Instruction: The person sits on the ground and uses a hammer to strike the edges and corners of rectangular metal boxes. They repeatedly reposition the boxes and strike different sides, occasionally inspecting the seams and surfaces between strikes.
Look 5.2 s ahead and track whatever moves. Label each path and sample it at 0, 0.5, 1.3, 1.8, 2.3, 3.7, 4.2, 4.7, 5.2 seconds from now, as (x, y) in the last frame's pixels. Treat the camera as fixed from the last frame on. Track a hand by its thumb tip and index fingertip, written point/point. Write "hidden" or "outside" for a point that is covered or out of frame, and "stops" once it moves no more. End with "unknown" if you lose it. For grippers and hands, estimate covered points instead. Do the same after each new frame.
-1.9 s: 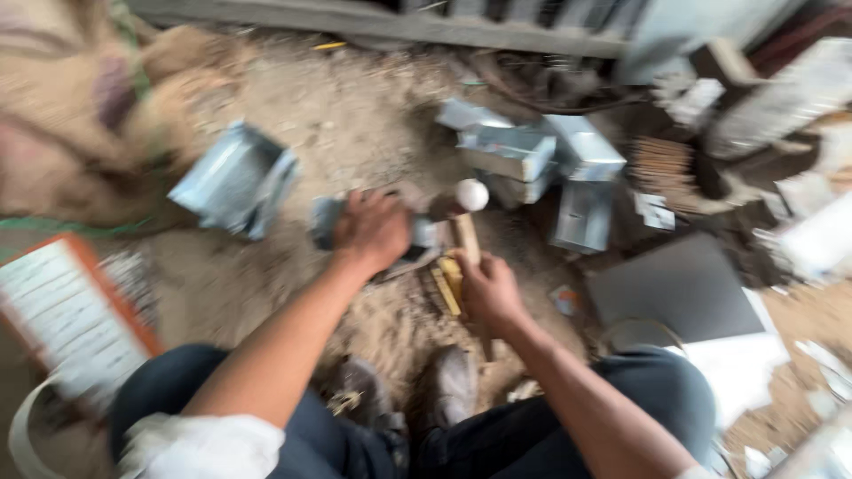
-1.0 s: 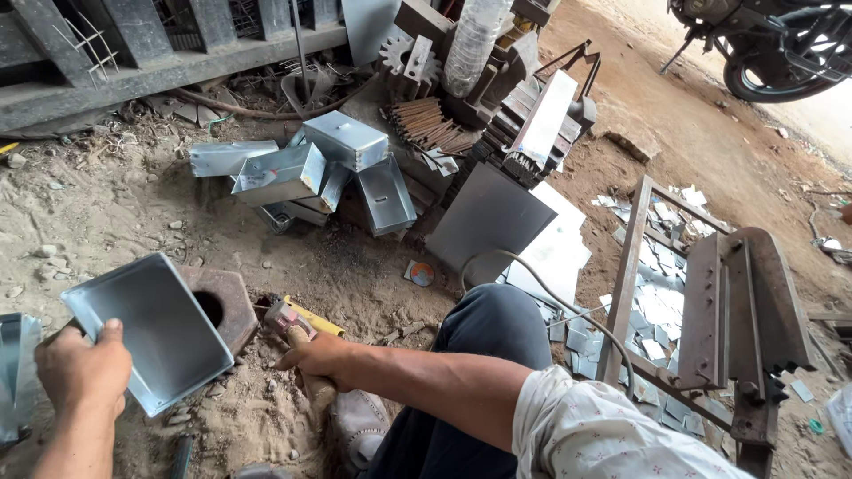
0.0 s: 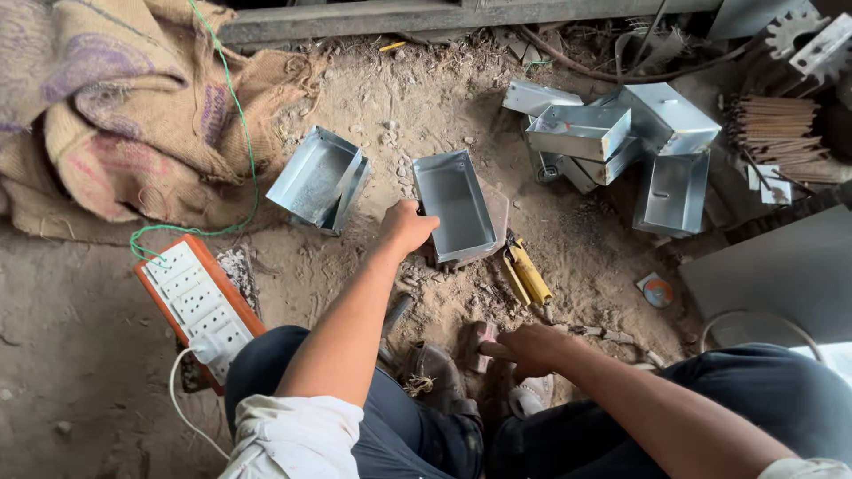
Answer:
open rectangular sheet-metal box: (454, 205) (451, 217) (462, 218) (463, 228) (456, 218) stops
steel chisel with flared head: (387, 357) (387, 357) (387, 357) (387, 357) (387, 357) (369, 361) (479, 329) (417, 270) (485, 265)
left hand: (434, 222)/(424, 218) (429, 223)/(419, 222) (441, 214)/(425, 210) (427, 215)/(408, 226) (366, 196)/(364, 205) (371, 357)/(372, 358) (474, 313)/(474, 304) (415, 243)/(422, 241) (455, 218)/(494, 230)
right hand: (516, 380)/(503, 349) (506, 391)/(509, 363) (514, 389)/(515, 359) (511, 316)/(535, 300) (541, 258)/(552, 218) (544, 270)/(557, 233) (544, 262)/(554, 234) (491, 268)/(496, 230) (488, 258)/(480, 286)

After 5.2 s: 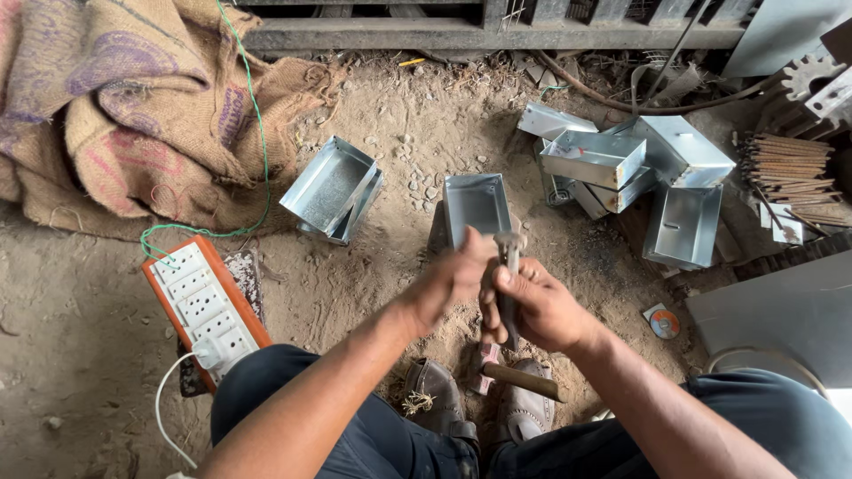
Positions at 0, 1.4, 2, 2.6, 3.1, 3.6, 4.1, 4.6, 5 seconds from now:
open rectangular sheet-metal box: (477, 209) (493, 232) (482, 240) stops
wooden-handled hammer: (514, 378) (514, 378) (514, 378) (514, 378) (508, 387) (505, 384) (534, 372) (624, 326) (615, 342)
steel chisel with flared head: (507, 286) (443, 216) (456, 216) (466, 218) (468, 222) (473, 228) stops
left hand: (476, 235)/(514, 249) (440, 206)/(438, 198) (457, 214)/(450, 207) (470, 220)/(460, 203) (472, 222)/(462, 212) (479, 225)/(469, 212) stops
right hand: (506, 277)/(496, 304) (508, 278)/(509, 268) (511, 290)/(518, 246) (501, 281)/(512, 255) (498, 378)/(508, 343) (525, 388)/(484, 374) (547, 388)/(539, 376) (600, 349)/(604, 341) (593, 356)/(594, 353)

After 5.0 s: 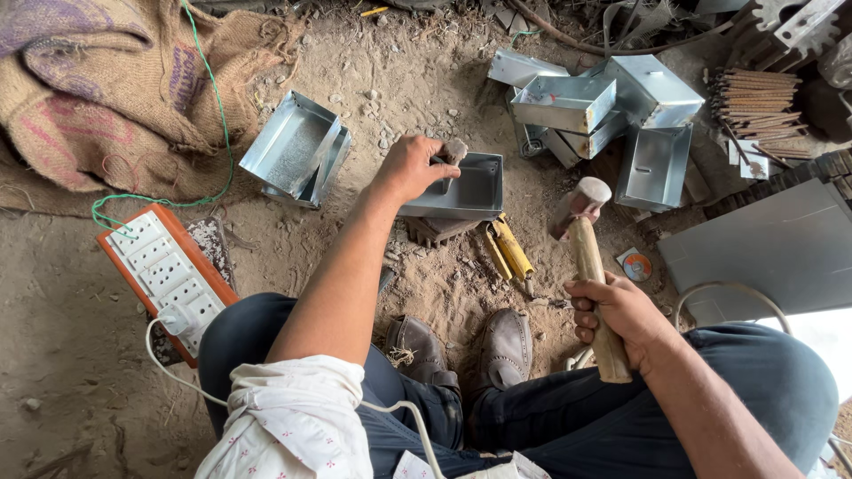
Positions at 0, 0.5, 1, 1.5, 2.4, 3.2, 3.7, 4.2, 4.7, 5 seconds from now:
open rectangular sheet-metal box: (458, 186) (458, 186) (458, 186) (458, 186) (458, 186) (458, 186) (458, 186) (458, 186) (458, 186) (440, 180)
wooden-handled hammer: (590, 266) (582, 269) (584, 267) (583, 268) (578, 266) (580, 267) (841, 242) (510, 145) (596, 157) (607, 157)
steel chisel with flared head: (450, 162) (450, 160) (451, 160) (451, 160) (453, 161) (454, 163) (458, 165) (449, 163) (362, 141) (377, 172)
left hand: (456, 174)/(451, 160) (458, 171)/(451, 157) (457, 172)/(448, 162) (458, 171)/(447, 157) (460, 173)/(449, 156) (462, 176)/(443, 149) (466, 178)/(444, 160) (465, 163)/(445, 150) (378, 130)/(373, 150) (396, 188)/(381, 188)
right hand: (571, 286)/(573, 283) (561, 290)/(567, 289) (562, 288)/(568, 288) (563, 289)/(566, 286) (560, 291)/(564, 291) (560, 290)/(565, 290) (685, 221)/(677, 234) (539, 188)/(537, 207) (583, 184)/(586, 204) (592, 186)/(592, 204)

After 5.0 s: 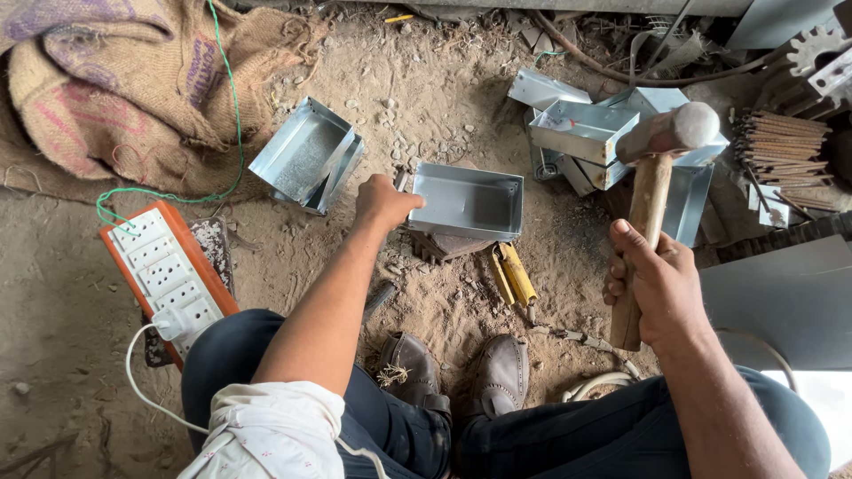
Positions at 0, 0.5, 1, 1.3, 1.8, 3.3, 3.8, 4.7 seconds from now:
open rectangular sheet-metal box: (465, 202) (476, 148) (484, 162) (481, 173) (495, 172) (567, 179) (552, 196) (553, 194)
wooden-handled hammer: (647, 209) (567, 295) (500, 364) stops
steel chisel with flared head: (401, 186) (402, 125) (386, 154) (385, 158) (397, 159) (421, 173) (434, 205) (435, 205)
left hand: (418, 204)/(403, 203) (407, 132)/(401, 146) (407, 159)/(399, 175) (409, 169)/(403, 181) (433, 165)/(411, 182) (451, 247)/(462, 116) (464, 259)/(469, 140) (467, 256)/(468, 141)
right hand: (620, 227)/(618, 244) (570, 326)/(584, 328) (521, 383)/(525, 375) (528, 248)/(535, 261) (550, 205)/(540, 184) (628, 196)/(677, 156) (621, 195)/(657, 146) (620, 197)/(654, 149)

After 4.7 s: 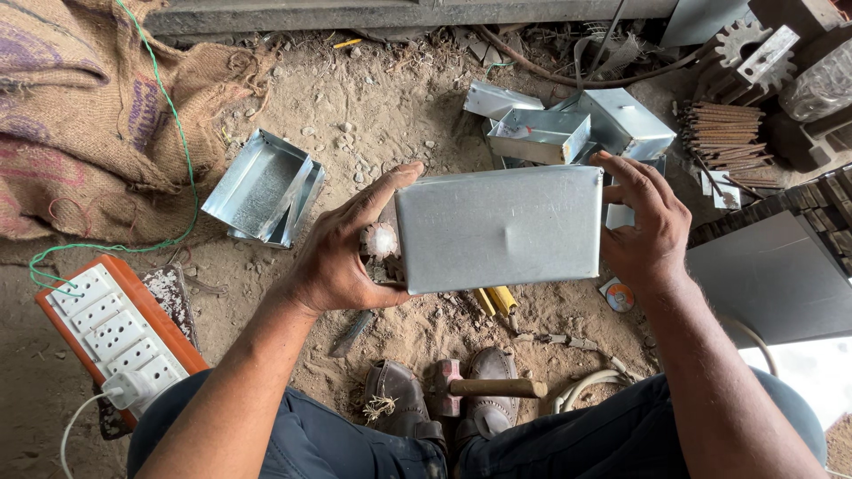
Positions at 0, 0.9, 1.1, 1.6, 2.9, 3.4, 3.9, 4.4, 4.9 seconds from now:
open rectangular sheet-metal box: (499, 229) (478, 226) (443, 208) (412, 229) (390, 233) stops
wooden-handled hammer: (486, 389) (486, 389) (486, 389) (486, 389) (456, 395) stops
steel chisel with flared head: (379, 245) (354, 212) (326, 235) (323, 194) (384, 188) (381, 184) (380, 192) (386, 193) (391, 199)
left hand: (425, 292)/(403, 175) (384, 258)/(388, 166) (350, 178)/(357, 205) (327, 194)/(309, 144) (398, 190)/(389, 166) (393, 197)/(393, 177) (390, 202)/(390, 183) (396, 209)/(395, 193) (398, 215)/(382, 196)
right hand: (577, 206)/(603, 156) (543, 248)/(539, 189) (498, 272)/(495, 231) (446, 270)/(439, 277) (453, 416)/(459, 382) (470, 429)/(470, 391) (472, 429)/(464, 385) (472, 428)/(470, 389) (483, 425)/(486, 390)

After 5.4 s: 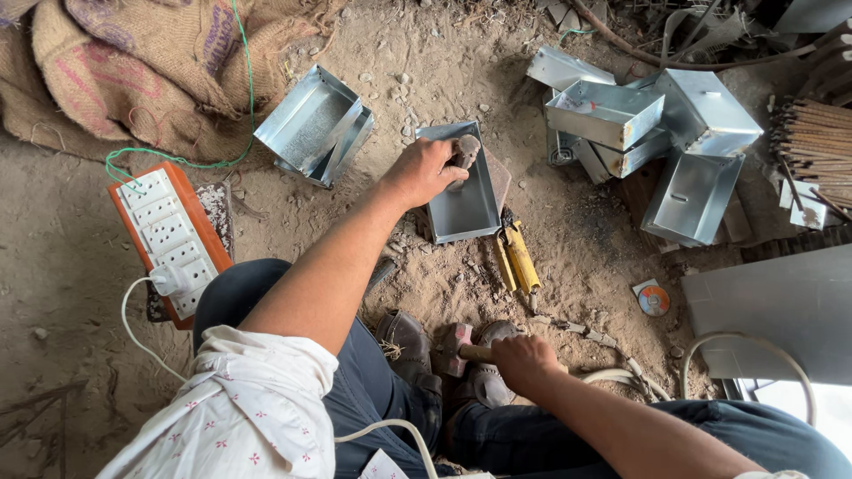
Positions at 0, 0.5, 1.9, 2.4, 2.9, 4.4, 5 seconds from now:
wooden-handled hammer: (481, 354) (529, 338) (729, 152) (589, 240) (515, 299) (514, 297) (543, 277)
steel chisel with flared head: (463, 157) (469, 155) (466, 153) (454, 137) (435, 130) (459, 142) (465, 146)
left hand: (466, 176)/(452, 161) (468, 173)/(453, 162) (473, 167)/(466, 160) (460, 151)/(449, 152) (443, 135)/(442, 140) (466, 155)/(459, 148) (467, 165)/(459, 154)
right hand: (508, 367)/(507, 357) (526, 353)/(532, 375) (675, 180)/(663, 214) (582, 274)/(585, 294) (514, 322)/(530, 335) (510, 321)/(530, 342) (541, 301)/(548, 321)

